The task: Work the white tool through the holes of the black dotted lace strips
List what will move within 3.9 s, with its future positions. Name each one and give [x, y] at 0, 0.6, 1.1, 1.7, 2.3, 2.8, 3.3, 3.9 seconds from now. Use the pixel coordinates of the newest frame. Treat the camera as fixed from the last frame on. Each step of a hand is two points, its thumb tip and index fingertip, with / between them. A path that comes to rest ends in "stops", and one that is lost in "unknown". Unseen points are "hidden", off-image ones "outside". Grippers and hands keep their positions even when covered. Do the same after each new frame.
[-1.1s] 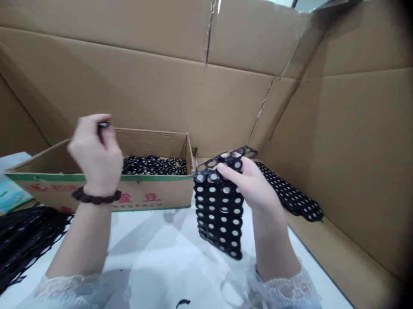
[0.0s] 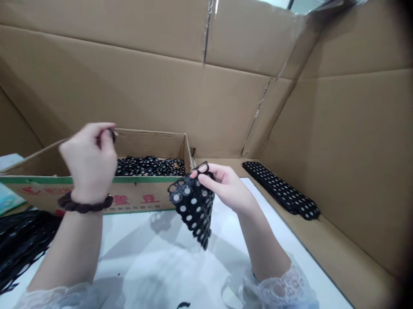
black perforated rubber sheet: [195, 206] [192, 193] [197, 201] [193, 206] [183, 191] [200, 200] [195, 197] [188, 196]
left hand: [119, 134]/[120, 127] [186, 177]/[193, 169] [110, 130]/[110, 120] [191, 179]/[195, 171] [172, 150]/[174, 149] [132, 140]/[130, 137] [189, 178]/[192, 163] [185, 172]/[189, 169]
right hand: [198, 178]/[192, 180] [195, 176]/[195, 169] [196, 184]/[193, 179] [189, 183]/[180, 181] [190, 174]/[189, 184] [198, 168]/[197, 178] [192, 168]/[184, 172] [186, 179]/[183, 180]

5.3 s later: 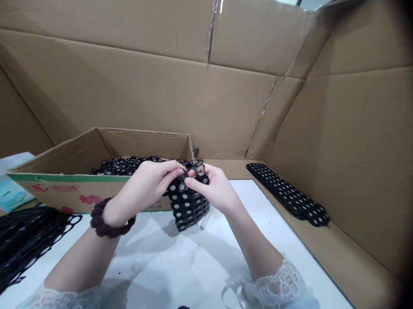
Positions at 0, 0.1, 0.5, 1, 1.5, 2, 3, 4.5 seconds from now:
black perforated rubber sheet: [188, 199] [190, 192] [193, 197] [184, 192] [191, 200] [188, 203] [187, 187] [188, 200]
left hand: [182, 169]/[186, 171] [168, 155]/[171, 158] [146, 147]/[145, 136] [183, 174]/[181, 170] [128, 138]/[127, 133] [188, 183]/[192, 168] [166, 160]/[169, 149] [190, 181]/[193, 168]
right hand: [186, 180]/[190, 177] [187, 182]/[190, 180] [196, 169]/[197, 169] [187, 179]/[188, 164] [191, 182]/[192, 178] [188, 179]/[186, 187] [190, 178]/[192, 172] [189, 177]/[188, 177]

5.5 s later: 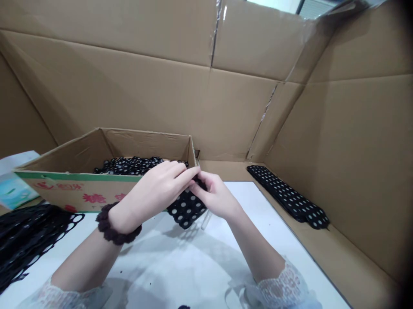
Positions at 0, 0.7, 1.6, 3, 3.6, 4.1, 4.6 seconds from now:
black perforated rubber sheet: [187, 206] [196, 187] [196, 196] [193, 200] [191, 197] [194, 194] [186, 205]
left hand: [188, 180]/[198, 172] [173, 160]/[178, 148] [131, 134]/[135, 134] [149, 143]/[149, 143] [191, 177]/[195, 171] [189, 172]/[192, 171] [192, 179]/[191, 173]
right hand: [189, 183]/[183, 180] [204, 170]/[201, 168] [196, 188]/[200, 177] [198, 177]/[192, 166] [193, 182]/[193, 181] [197, 178]/[193, 178] [185, 191]/[186, 180]

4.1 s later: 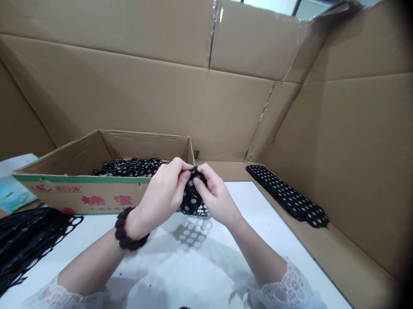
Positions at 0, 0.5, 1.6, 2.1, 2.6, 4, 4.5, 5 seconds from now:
black perforated rubber sheet: [192, 194] [184, 205] [193, 193] [200, 190] [191, 193] [192, 206] [180, 204] [183, 198]
left hand: [187, 172]/[191, 171] [190, 179]/[189, 173] [160, 152]/[160, 151] [191, 185]/[190, 176] [173, 158]/[173, 164] [187, 188]/[187, 180] [169, 163]/[170, 166] [170, 168]/[171, 159]
right hand: [195, 179]/[192, 179] [183, 191]/[185, 181] [200, 175]/[209, 174] [194, 182]/[205, 172] [192, 183]/[200, 173] [189, 187]/[186, 188] [188, 193]/[180, 193] [185, 186]/[179, 182]

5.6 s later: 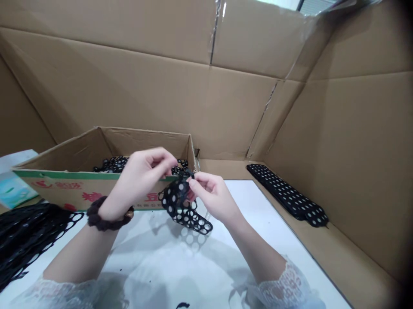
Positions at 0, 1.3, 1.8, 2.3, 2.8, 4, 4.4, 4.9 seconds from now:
black perforated rubber sheet: [182, 204] [186, 202] [193, 202] [191, 201] [190, 204] [189, 192] [195, 200] [199, 203]
left hand: [164, 152]/[164, 159] [166, 150]/[165, 157] [190, 182]/[187, 166] [177, 168]/[179, 170] [175, 170]/[178, 163] [184, 163]/[181, 178] [147, 145]/[147, 141] [194, 188]/[191, 186]
right hand: [190, 180]/[190, 191] [195, 172]/[197, 182] [206, 164]/[201, 173] [194, 174]/[195, 179] [195, 172]/[198, 178] [187, 181]/[187, 182] [193, 173]/[195, 183] [191, 175]/[192, 174]

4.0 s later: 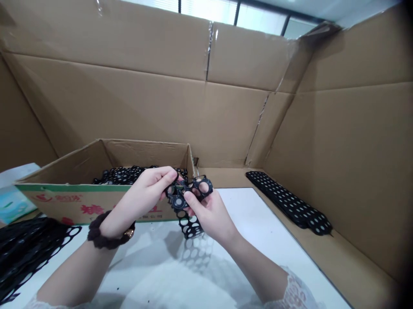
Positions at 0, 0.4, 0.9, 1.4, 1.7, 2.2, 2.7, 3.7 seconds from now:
black perforated rubber sheet: [187, 203] [194, 210] [197, 213] [198, 206] [195, 206] [191, 202] [200, 208] [144, 197]
left hand: [183, 174]/[180, 189] [147, 156]/[147, 153] [192, 198]/[189, 196] [187, 192]/[190, 187] [187, 190]/[190, 185] [165, 168]/[171, 170] [169, 178]/[176, 164] [116, 166]/[108, 163]
right hand: [185, 191]/[186, 193] [191, 184]/[193, 193] [190, 185]/[190, 184] [191, 186]/[192, 180] [189, 189]/[194, 176] [187, 195]/[191, 180] [204, 185]/[202, 184] [169, 219]/[172, 217]

